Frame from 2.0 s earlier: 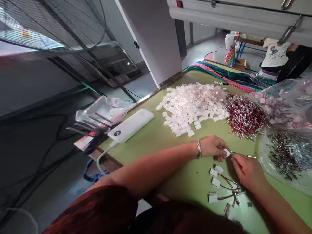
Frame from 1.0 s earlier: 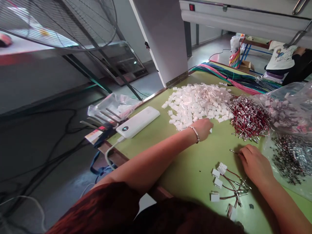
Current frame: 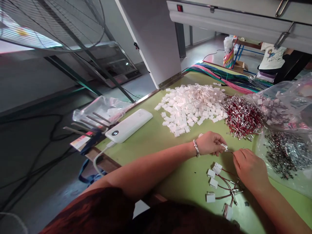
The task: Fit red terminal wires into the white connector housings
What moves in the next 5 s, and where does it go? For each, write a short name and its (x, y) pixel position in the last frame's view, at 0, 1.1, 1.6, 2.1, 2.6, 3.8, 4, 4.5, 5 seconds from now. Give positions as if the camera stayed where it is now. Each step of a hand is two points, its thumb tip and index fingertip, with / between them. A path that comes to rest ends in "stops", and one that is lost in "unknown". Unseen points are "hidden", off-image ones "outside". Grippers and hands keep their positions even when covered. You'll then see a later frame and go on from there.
white connector housing: (224, 148) (216, 175) stops
red terminal wire: (234, 151) (230, 180) stops
red terminal wire: hidden hidden hidden hidden hidden (227, 146) (230, 154) stops
left hand: (228, 151)/(226, 149) (227, 178)/(228, 181) (231, 150)/(231, 153) (229, 131)/(228, 136) (231, 131)/(228, 139) (224, 130)/(224, 134) (229, 140)/(227, 141) (232, 137)/(227, 145) (231, 135)/(226, 141)
right hand: (236, 154)/(236, 163) (244, 143)/(244, 147) (244, 129)/(242, 130) (219, 150)/(218, 144) (237, 138)/(235, 131) (233, 147)/(232, 149) (235, 141)/(235, 144) (241, 141)/(235, 142) (269, 142)/(268, 144)

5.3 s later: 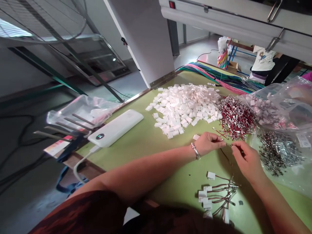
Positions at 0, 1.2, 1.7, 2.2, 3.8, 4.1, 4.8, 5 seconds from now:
red terminal wire: (225, 155) (225, 148) (224, 151) (220, 151) stops
red terminal wire: (219, 133) (219, 135) (220, 135) (222, 134) (227, 146) (227, 148) (230, 148) (226, 150)
left hand: (227, 145)/(222, 147) (219, 139)/(215, 143) unknown
right hand: (234, 147)/(232, 147) (230, 154)/(230, 156) (228, 149)/(228, 153) (260, 148)/(263, 152) (236, 149)/(231, 148) (232, 149)/(228, 150) (233, 150)/(230, 152) (252, 141)/(251, 143)

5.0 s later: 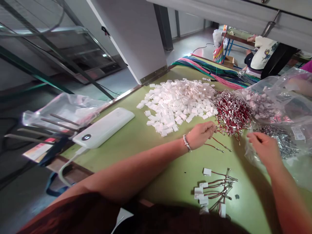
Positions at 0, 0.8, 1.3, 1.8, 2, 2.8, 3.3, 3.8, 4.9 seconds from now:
red terminal wire: (216, 129) (219, 136) (222, 140) (221, 149) (221, 147) (221, 144) stops
red terminal wire: hidden hidden hidden hidden hidden (219, 134) (222, 147) (218, 153) (206, 165)
left hand: (215, 127)/(216, 134) (221, 140)/(219, 143) (224, 144)/(221, 148) (219, 147)/(220, 151) (219, 145)/(220, 148) (220, 137)/(219, 142) (217, 149)/(216, 151) (223, 135)/(219, 135) (231, 125)/(232, 129)
right hand: (248, 136)/(247, 138) (242, 138)/(242, 140) (229, 143)/(227, 143) (223, 148)/(222, 152) (232, 143)/(230, 142) (251, 138)/(248, 136) (227, 150)/(220, 151) (225, 154)/(220, 155) unknown

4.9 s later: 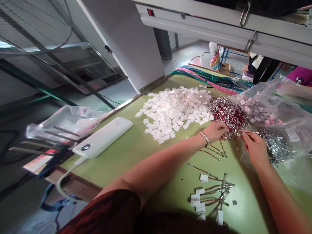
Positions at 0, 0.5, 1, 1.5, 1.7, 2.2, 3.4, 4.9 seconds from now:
left hand: (227, 130)/(228, 133) (233, 132)/(230, 135) (234, 133)/(231, 136) (236, 137)/(235, 137) (233, 133)/(240, 133) (238, 141)/(239, 145) (233, 139)/(231, 142) (226, 129)/(226, 132)

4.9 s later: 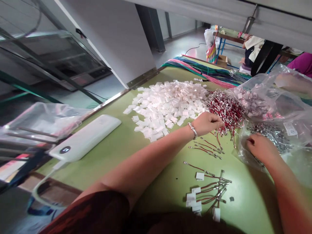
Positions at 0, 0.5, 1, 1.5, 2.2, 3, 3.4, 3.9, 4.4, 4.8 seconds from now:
red terminal wire: (221, 125) (230, 136) (230, 142) (209, 170) stops
red terminal wire: hidden hidden hidden hidden hidden (216, 130) (224, 128) (231, 135) (230, 142) (215, 148)
left hand: (223, 125)/(223, 128) (229, 137)/(228, 142) (227, 141)/(227, 143) (220, 141)/(221, 143) (218, 121)/(219, 122) (215, 133)/(211, 134) (224, 127)/(224, 129) (229, 138)/(229, 141) (225, 141)/(227, 143) (221, 135)/(220, 133)
right hand: (249, 141)/(249, 144) (234, 140)/(231, 141) (232, 143)/(235, 152) (237, 146)/(237, 156) (254, 137)/(255, 139) (257, 131)/(257, 132) (235, 139)/(234, 138) (235, 138)/(233, 140) (231, 143)/(233, 150) (236, 141)/(235, 147)

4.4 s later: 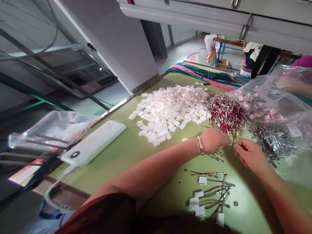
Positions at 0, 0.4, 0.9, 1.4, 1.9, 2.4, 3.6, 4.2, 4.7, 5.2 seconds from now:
red terminal wire: (232, 144) (217, 150) (217, 150) (217, 150) hidden hidden hidden hidden hidden hidden
red terminal wire: hidden hidden (223, 119) (225, 125) (233, 135) (233, 143) hidden hidden hidden hidden
left hand: (227, 143)/(229, 145) (223, 137)/(222, 136) (223, 119)/(225, 121) (222, 126)/(226, 126) (232, 136)/(232, 140) (228, 142)/(231, 144) (231, 138)/(243, 136) (232, 133)/(236, 134) (233, 132)/(233, 140) (232, 131)/(231, 137)
right hand: (233, 145)/(235, 152) (238, 143)/(237, 150) (258, 138)/(255, 135) (252, 134)/(250, 131) (238, 140)/(235, 139) (236, 146)/(234, 150) (234, 141)/(242, 148) (260, 136)/(258, 135) (257, 139)/(258, 141) (243, 137)/(241, 138)

